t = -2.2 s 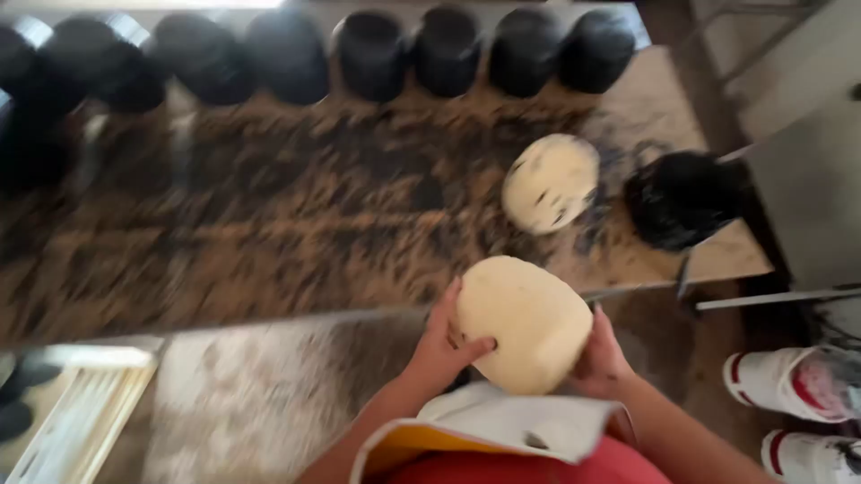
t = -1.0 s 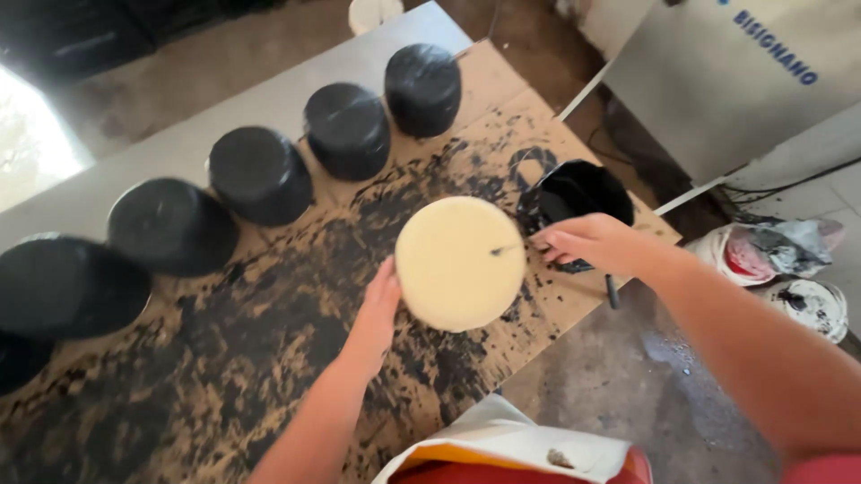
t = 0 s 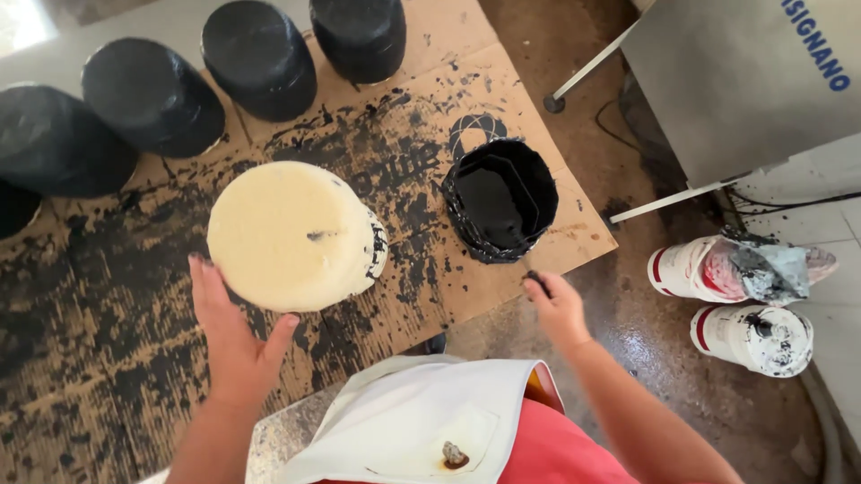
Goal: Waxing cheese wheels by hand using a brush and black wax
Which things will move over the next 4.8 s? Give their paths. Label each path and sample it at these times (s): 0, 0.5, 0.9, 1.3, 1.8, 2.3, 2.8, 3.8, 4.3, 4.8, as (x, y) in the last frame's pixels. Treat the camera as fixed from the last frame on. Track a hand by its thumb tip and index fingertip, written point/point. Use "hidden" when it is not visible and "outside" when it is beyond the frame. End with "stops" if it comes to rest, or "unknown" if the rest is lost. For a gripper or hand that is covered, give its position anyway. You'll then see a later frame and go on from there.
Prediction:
small black paint roller: (525, 266) (517, 210) (518, 202) (517, 204) (545, 187) (521, 216) (532, 203) (330, 229) (316, 194) (326, 184)
left hand: (288, 321)/(207, 265) (321, 380)/(276, 351) (314, 400)/(270, 374) (317, 395)/(277, 367) (324, 386)/(285, 359) (336, 383)/(298, 353) (338, 384)/(300, 354) (301, 391)/(265, 361) (303, 386)/(267, 354) (297, 390)/(263, 361)
right hand: (529, 285)/(530, 284) (543, 219)/(540, 208) (539, 205)/(541, 196) (532, 208)/(539, 207) (576, 206)/(569, 208) (543, 225)/(540, 232) (567, 226)/(564, 226) (371, 231)/(357, 224) (355, 194)/(342, 188) (358, 181)/(350, 171)

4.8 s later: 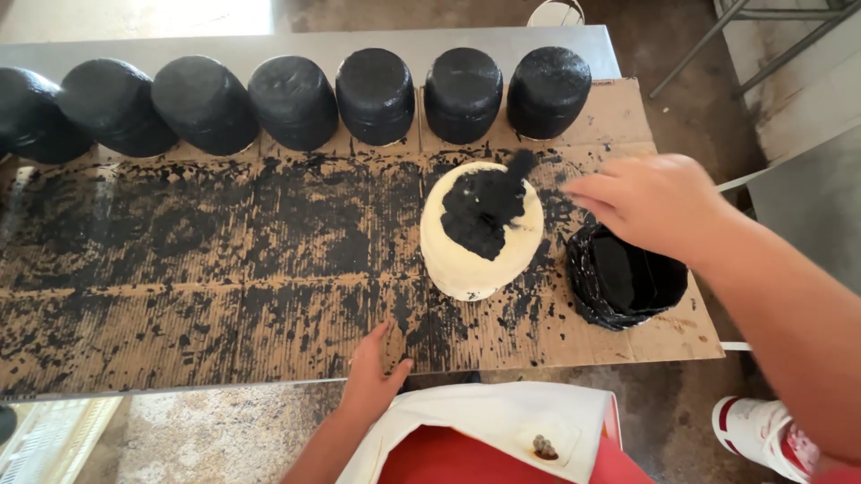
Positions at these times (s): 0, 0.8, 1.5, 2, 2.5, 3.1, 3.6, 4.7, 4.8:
small black paint roller: (525, 196) (518, 189) (538, 265) (559, 247) (553, 201) (551, 253) (546, 266) (543, 227) (512, 202)
left hand: (409, 359)/(386, 324) (421, 344)/(399, 302) (418, 340)/(397, 299) (427, 328)/(400, 290) (463, 292)/(401, 227) (453, 281)/(416, 215) (473, 283)/(431, 222) (495, 288)/(429, 244) (504, 281)/(435, 236)
right hand: (579, 198)/(567, 190) (566, 222)/(553, 206) (608, 295)/(591, 281) (619, 275)/(611, 261) (596, 231)/(583, 223) (585, 301)/(578, 282) (582, 310)/(569, 301) (592, 253)/(590, 242) (559, 225)/(554, 217)

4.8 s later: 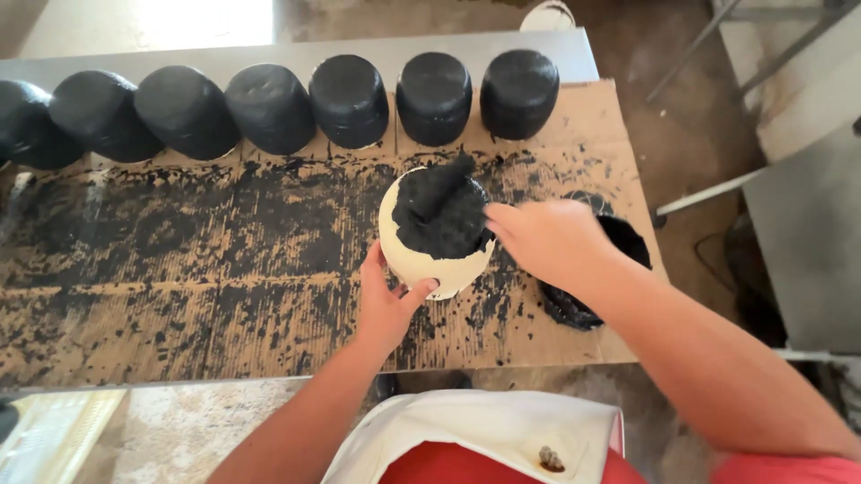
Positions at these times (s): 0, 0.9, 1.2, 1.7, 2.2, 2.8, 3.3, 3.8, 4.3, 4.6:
small black paint roller: (451, 198) (501, 258) (502, 222) (501, 230) (507, 265) (489, 298) (489, 288) (491, 266) (497, 256) (490, 267)
left hand: (446, 276)/(387, 233) (444, 286)/(387, 237) (448, 285)/(389, 235) (431, 295)/(379, 249) (428, 295)/(379, 248) (428, 294)/(381, 248) (420, 294)/(376, 251) (402, 286)/(376, 249) (380, 256)/(376, 243) (383, 250)/(376, 235)
right hand: (495, 220)/(493, 212) (542, 310)/(538, 288) (525, 262)/(514, 254) (521, 263)/(515, 293) (522, 286)/(513, 323) (501, 330)/(493, 365) (499, 323)/(480, 365) (491, 306)/(471, 344) (495, 301)/(473, 329) (491, 311)/(469, 343)

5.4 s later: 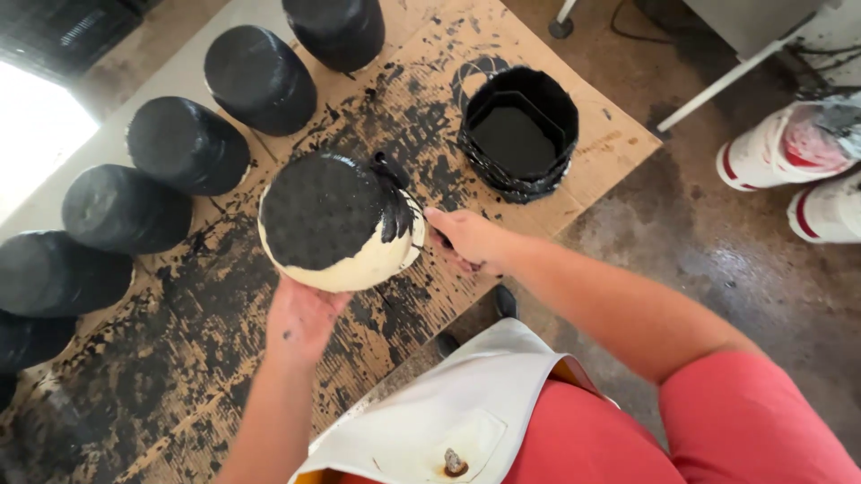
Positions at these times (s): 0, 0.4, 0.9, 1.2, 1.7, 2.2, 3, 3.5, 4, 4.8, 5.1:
small black paint roller: (402, 188) (402, 176) (407, 185) (417, 191) (403, 177) (392, 169) (414, 216) (424, 209) (414, 188) (408, 236) (413, 205)
left hand: (277, 262)/(312, 244) (325, 295)/(328, 271) (325, 295)/(324, 268) (320, 295)/(325, 272) (326, 290)/(327, 270) (329, 285)/(329, 274) (325, 277)/(321, 270) stops
right hand: (429, 211)/(442, 248) (434, 192)/(449, 225) (434, 199)/(454, 232) (444, 207)/(466, 245) (435, 197)/(452, 232) (427, 198)/(444, 236) (461, 261)/(452, 266) (458, 238)/(471, 275) (447, 216)/(460, 253) (449, 286)/(466, 283) (450, 239)/(459, 281)

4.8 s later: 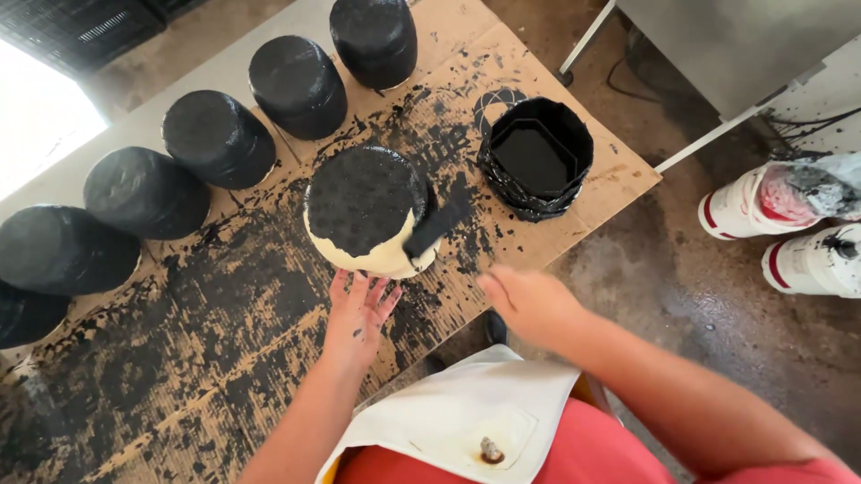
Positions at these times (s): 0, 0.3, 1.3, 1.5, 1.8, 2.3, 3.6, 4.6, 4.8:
pale yellow cheese wheel: (370, 211) (376, 208) (386, 204) (384, 204) (382, 195) (384, 193) (372, 195) stops
small black paint roller: (441, 235) (444, 209) (450, 210) (458, 253) (458, 209) (461, 226) (446, 203) (432, 215) (392, 209)
left hand: (360, 266)/(346, 266) (357, 267)/(346, 263) (328, 269)/(344, 249) (324, 269)/(341, 247) (342, 264)/(355, 252) (366, 270)/(342, 276) (374, 266)/(328, 272) (359, 300)/(326, 292) (365, 298)/(332, 287)
right hand: (479, 283)/(490, 285) (477, 244)/(482, 285) (468, 231)/(479, 265) (482, 275)/(497, 308) (485, 227)/(503, 262) (479, 248)/(490, 285) (479, 225)/(495, 279) (481, 245)/(490, 257) (446, 230)/(476, 248)

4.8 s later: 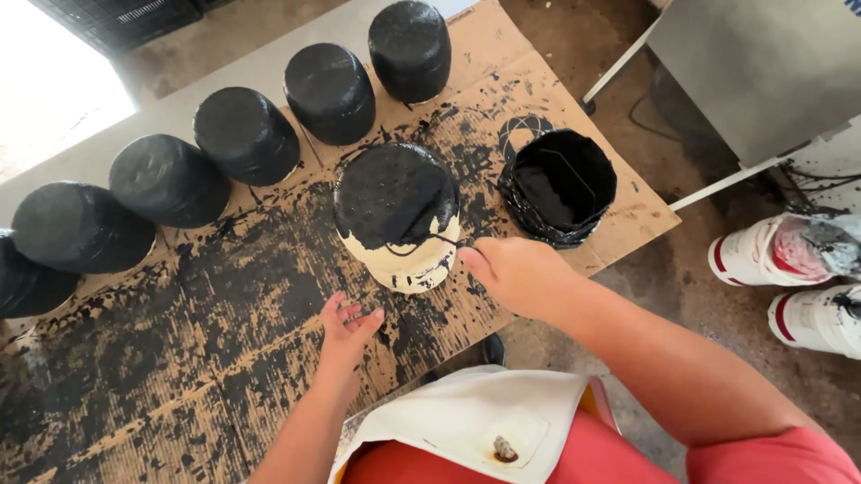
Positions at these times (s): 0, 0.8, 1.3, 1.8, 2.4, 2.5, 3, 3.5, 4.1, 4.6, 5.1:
small black paint roller: (413, 226) (465, 235) (473, 223) (471, 212) (459, 246) (442, 232) (444, 243) (450, 247) (451, 259) (440, 236) (423, 258)
left hand: (375, 310)/(341, 294) (364, 325)/(340, 301) (357, 287)/(343, 265) (358, 287)/(337, 269) (361, 297)/(340, 276) (365, 298)/(344, 275) (365, 307)/(345, 278) (369, 308)/(349, 278) (373, 312)/(354, 285) (392, 311)/(365, 287) (389, 322)/(363, 298)
right hand: (464, 253)/(492, 273) (496, 265)/(499, 311) (490, 243)/(497, 286) (488, 230)/(498, 263) (501, 282)/(502, 303) (483, 268)/(478, 288) (490, 263)/(483, 277) (491, 261)/(503, 278) (483, 271)/(491, 283) (485, 252)/(485, 260) (468, 276)/(472, 271)

